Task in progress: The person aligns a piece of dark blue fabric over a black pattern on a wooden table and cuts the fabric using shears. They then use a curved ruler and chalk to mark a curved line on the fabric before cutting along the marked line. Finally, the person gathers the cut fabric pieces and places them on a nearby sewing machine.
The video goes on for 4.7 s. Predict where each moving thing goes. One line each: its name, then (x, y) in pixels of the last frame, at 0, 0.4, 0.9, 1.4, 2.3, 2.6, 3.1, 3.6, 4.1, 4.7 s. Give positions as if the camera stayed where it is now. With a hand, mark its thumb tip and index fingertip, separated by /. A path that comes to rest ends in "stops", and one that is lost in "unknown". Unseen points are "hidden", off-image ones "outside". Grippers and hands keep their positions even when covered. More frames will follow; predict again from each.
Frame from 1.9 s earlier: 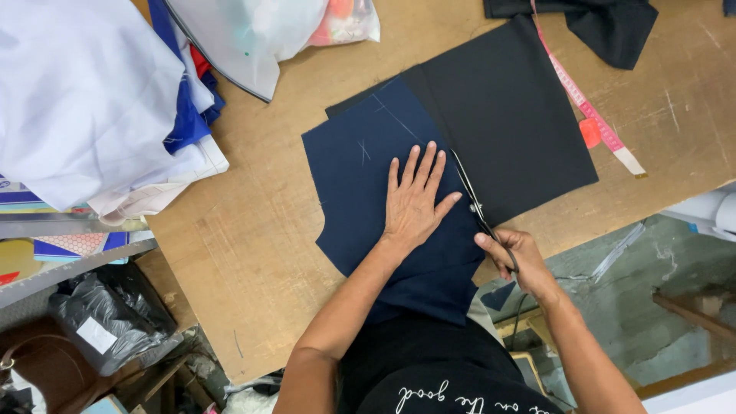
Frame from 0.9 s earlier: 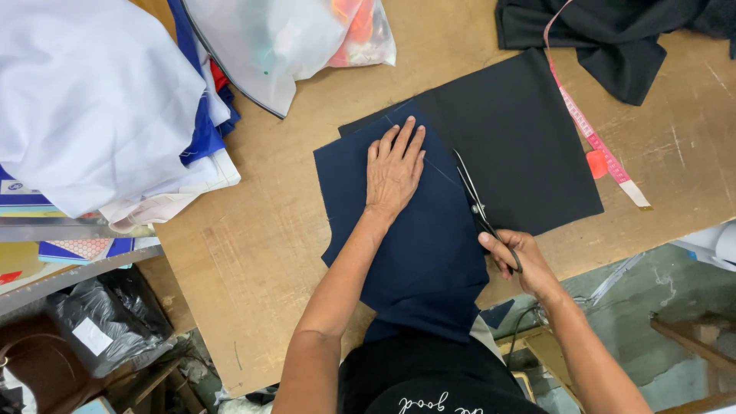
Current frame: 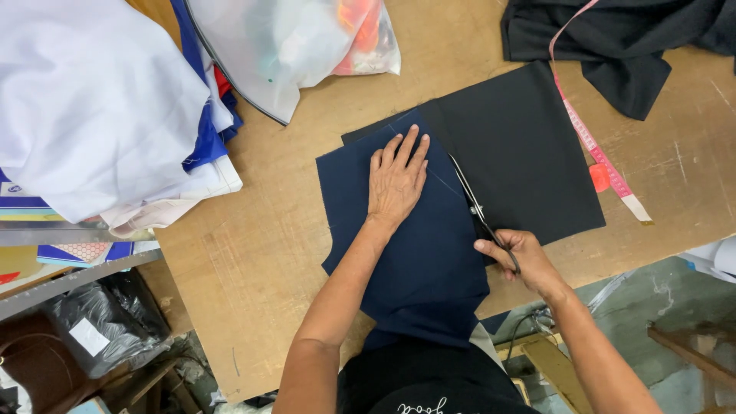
black-handled metal shears: (477, 210) (471, 192) (469, 191) (462, 175) (457, 164) (456, 160) (454, 160) (450, 154) (526, 127) (521, 131)
dark blue fabric piece: (405, 230) (405, 230) (405, 230) (405, 230) (405, 230) (405, 230) (405, 230) (405, 230) (405, 230) (396, 249)
black fabric panel: (520, 159) (520, 159) (520, 159) (520, 159) (520, 159) (520, 159) (520, 159) (520, 159) (570, 155) (554, 156)
left hand: (424, 161)/(428, 137) (423, 160)/(425, 133) (423, 159)/(422, 132) (421, 159)/(422, 130) (423, 159)/(425, 129) (423, 158)/(427, 130) (424, 159)/(428, 131) (425, 161)/(430, 133) (420, 299)/(390, 303) (371, 365)/(366, 351)
right hand: (475, 242)/(499, 260) (470, 221)/(493, 240) (470, 222)/(496, 238) (459, 207)/(486, 223) (454, 190)/(483, 207) (453, 185)/(480, 205) (450, 191)/(478, 206) (445, 189)/(471, 201) (519, 178)/(533, 160) (386, 268)/(375, 226)

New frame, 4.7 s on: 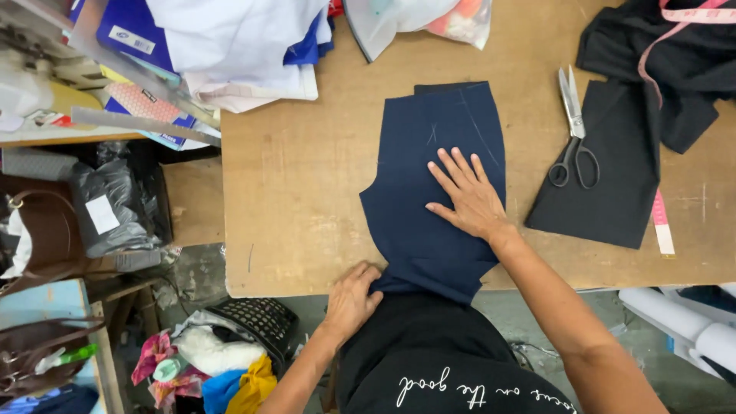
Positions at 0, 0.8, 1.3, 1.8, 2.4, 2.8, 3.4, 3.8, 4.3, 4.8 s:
black-handled metal shears: (576, 127) (576, 127) (580, 124) (577, 129) (568, 94) (540, 70) (535, 69) (533, 69) (529, 68) (519, 71)
dark blue fabric piece: (435, 198) (404, 175) (402, 168) (394, 174) stops
left hand: (381, 292)/(379, 278) (462, 155)/(442, 131) (505, 135)/(463, 118) (492, 123)/(458, 108) (487, 109)/(454, 93) (488, 105)/(453, 89) (487, 104)/(452, 88) (487, 103)/(452, 88) (474, 101)/(450, 91) (451, 108)/(440, 87)
right hand: (426, 205)/(429, 163) (552, 170)/(563, 154) (557, 185)/(578, 174) (586, 169)/(591, 157) (620, 74)/(625, 99) (582, 67)/(603, 53) (573, 71)/(593, 39) (571, 76)/(592, 43) (565, 72)/(588, 44) (554, 79)/(576, 56)

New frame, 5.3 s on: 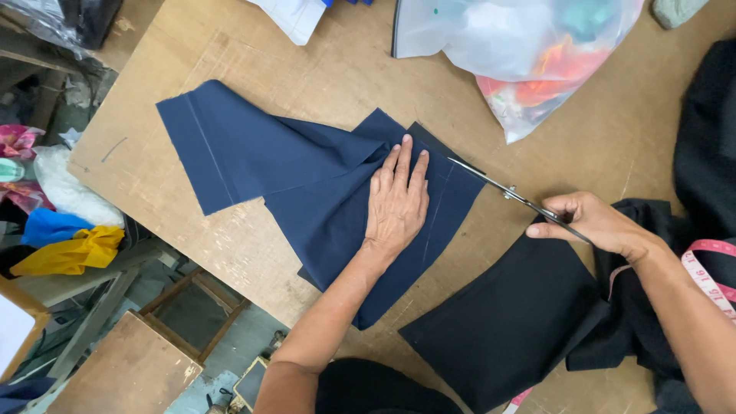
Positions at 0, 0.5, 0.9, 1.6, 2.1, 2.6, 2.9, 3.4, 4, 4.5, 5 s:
black-handled metal shears: (511, 193) (499, 188) (486, 180) (474, 174) (466, 169) (460, 165) (462, 165) (569, 219) (574, 190) (568, 209) (568, 209)
left hand: (422, 180)/(423, 150) (424, 180)/(416, 146) (424, 180)/(409, 143) (422, 179)/(407, 142) (421, 179)/(404, 142) (420, 178)/(404, 141) (420, 179)/(405, 143) (423, 184)/(411, 150) (431, 306)/(433, 277) (382, 329)/(392, 296) (380, 321)/(393, 297)
right hand: (528, 230)/(565, 229) (514, 231)/(556, 225) (498, 218)/(545, 212) (484, 212)/(529, 210) (476, 213)/(521, 210) (468, 207)/(513, 201) (472, 210)/(503, 213) (552, 252)/(575, 278) (538, 235)/(558, 232) (551, 373)/(566, 371) (513, 403)/(537, 405)

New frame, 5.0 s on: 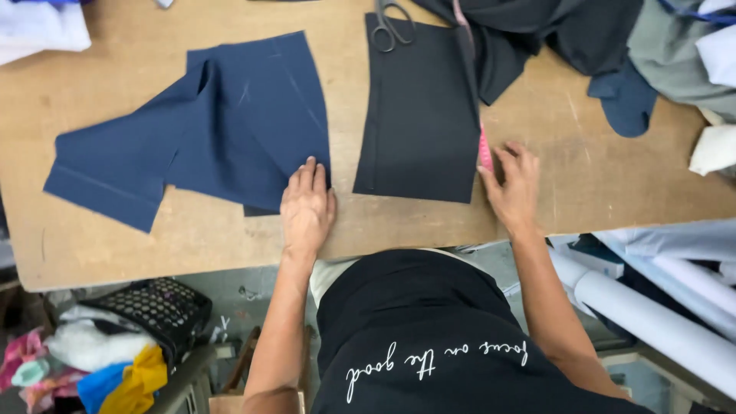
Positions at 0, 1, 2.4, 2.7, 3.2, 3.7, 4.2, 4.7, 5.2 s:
red tailor's chalk: hidden (458, 179) (350, 141) (349, 140) (322, 146) (315, 150) (334, 136) (426, 114) (366, 131)
left hand: (330, 193)/(319, 166) (329, 192)/(322, 183) (307, 182)/(297, 175) (303, 178)/(301, 171) (305, 179)/(314, 167) (308, 176)/(313, 165) (312, 178)/(315, 162) (312, 178)/(315, 154) (323, 154)/(321, 140)
right hand: (480, 167)/(495, 149) (452, 189)/(453, 164) (348, 144)/(346, 129) (347, 143)/(344, 129) (318, 151)/(314, 138) (311, 155)/(306, 146) (332, 141)/(326, 133) (419, 113)/(418, 100) (364, 131)/(363, 113)

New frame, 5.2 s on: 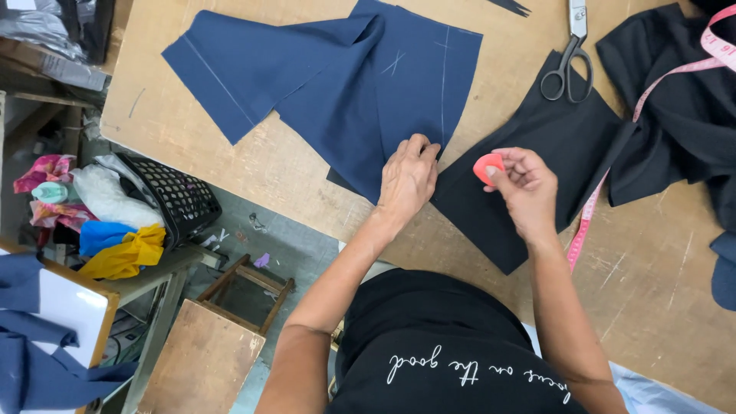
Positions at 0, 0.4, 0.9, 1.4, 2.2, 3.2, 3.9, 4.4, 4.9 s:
red tailor's chalk: (489, 168) (507, 179) (476, 181) (461, 172) (463, 168) (478, 194) (493, 144) (524, 183) (497, 201)
white curved ruler: hidden hidden hidden hidden hidden hidden (436, 103) (439, 171) (426, 170)
left hand: (432, 164)/(437, 150) (434, 163)/(437, 152) (437, 172)/(432, 167) (448, 166)/(434, 160) (355, 41)/(370, 21) outside (413, 170)/(439, 137) (407, 218)/(423, 193) (428, 187)/(406, 147)
right hand: (488, 168)/(496, 151) (505, 160)/(503, 157) (464, 174)/(456, 149) (455, 171)/(444, 144) (458, 162)/(445, 144) (470, 181)/(468, 178) (482, 125)/(481, 127) (508, 167)/(513, 164) (480, 195)/(484, 180)

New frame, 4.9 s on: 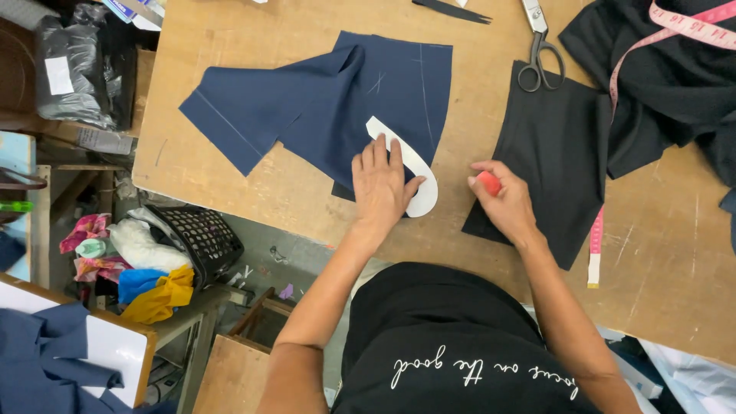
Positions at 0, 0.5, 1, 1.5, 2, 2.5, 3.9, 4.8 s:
red tailor's chalk: (489, 183) (473, 191) (461, 205) (465, 207) (473, 206) (472, 151) (452, 131) (449, 135)
left hand: (421, 180)/(395, 147) (436, 181)/(407, 132) (410, 218)/(406, 196) (427, 217)/(415, 194) (394, 223)/(392, 197) (421, 190)/(411, 143) (433, 151)/(427, 132) (427, 137)/(423, 137)
right hand: (471, 180)/(473, 166) (454, 193)/(452, 179) (443, 204)/(442, 189) (445, 205)/(446, 189) (448, 203)/(447, 190) (470, 155)/(470, 133) (453, 132)/(457, 116) (451, 138)/(454, 122)

